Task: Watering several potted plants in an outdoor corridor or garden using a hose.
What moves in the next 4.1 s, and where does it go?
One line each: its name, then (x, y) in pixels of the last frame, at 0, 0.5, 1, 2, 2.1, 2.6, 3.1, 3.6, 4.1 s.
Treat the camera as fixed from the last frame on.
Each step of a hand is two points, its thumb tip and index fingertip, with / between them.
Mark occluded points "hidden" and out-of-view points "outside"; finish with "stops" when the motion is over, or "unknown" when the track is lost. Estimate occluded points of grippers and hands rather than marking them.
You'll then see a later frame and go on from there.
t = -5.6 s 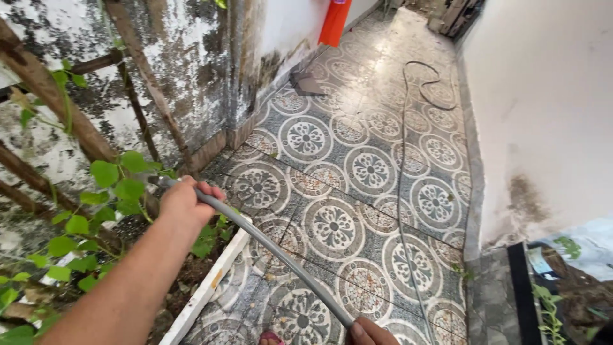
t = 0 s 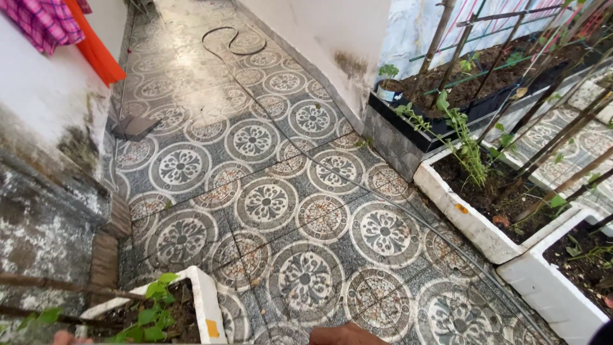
gray garden hose: (330, 170) (204, 339) outside outside outside (252, 323) outside outside outside
left hand: (50, 322)/(62, 325) (90, 311)/(99, 315) (53, 331)/(69, 330) outside outside (104, 327)/(115, 323) (200, 333)/(193, 332) outside outside

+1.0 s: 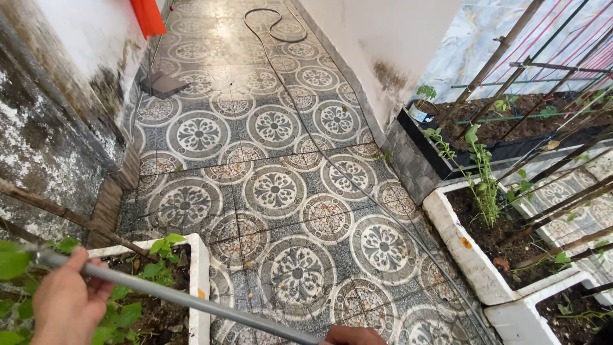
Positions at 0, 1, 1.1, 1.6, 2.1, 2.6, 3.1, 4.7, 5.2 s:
gray garden hose: (206, 307) outside (231, 344) (260, 294) outside outside outside outside outside
left hand: (75, 253)/(87, 257) (112, 325)/(124, 335) (96, 320)/(109, 326) (125, 261)/(134, 260) (210, 290)/(203, 288) outside outside outside outside
right hand: (326, 344)/outside outside outside (374, 328)/(384, 344) outside outside outside outside unknown

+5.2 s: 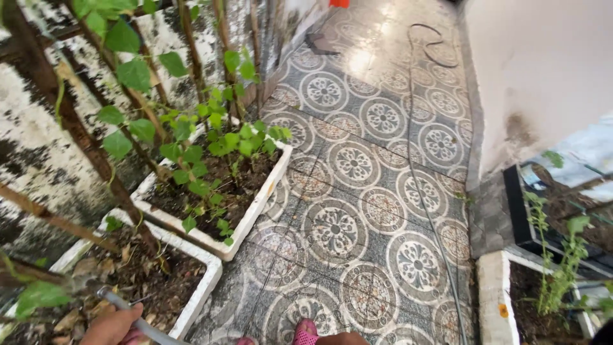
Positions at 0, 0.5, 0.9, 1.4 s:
gray garden hose: (161, 337) (197, 282) (220, 235) (250, 203)
left hand: (141, 309)/(133, 323) (159, 207)/(158, 223) (196, 141)/(195, 142) (211, 115)/(213, 119)

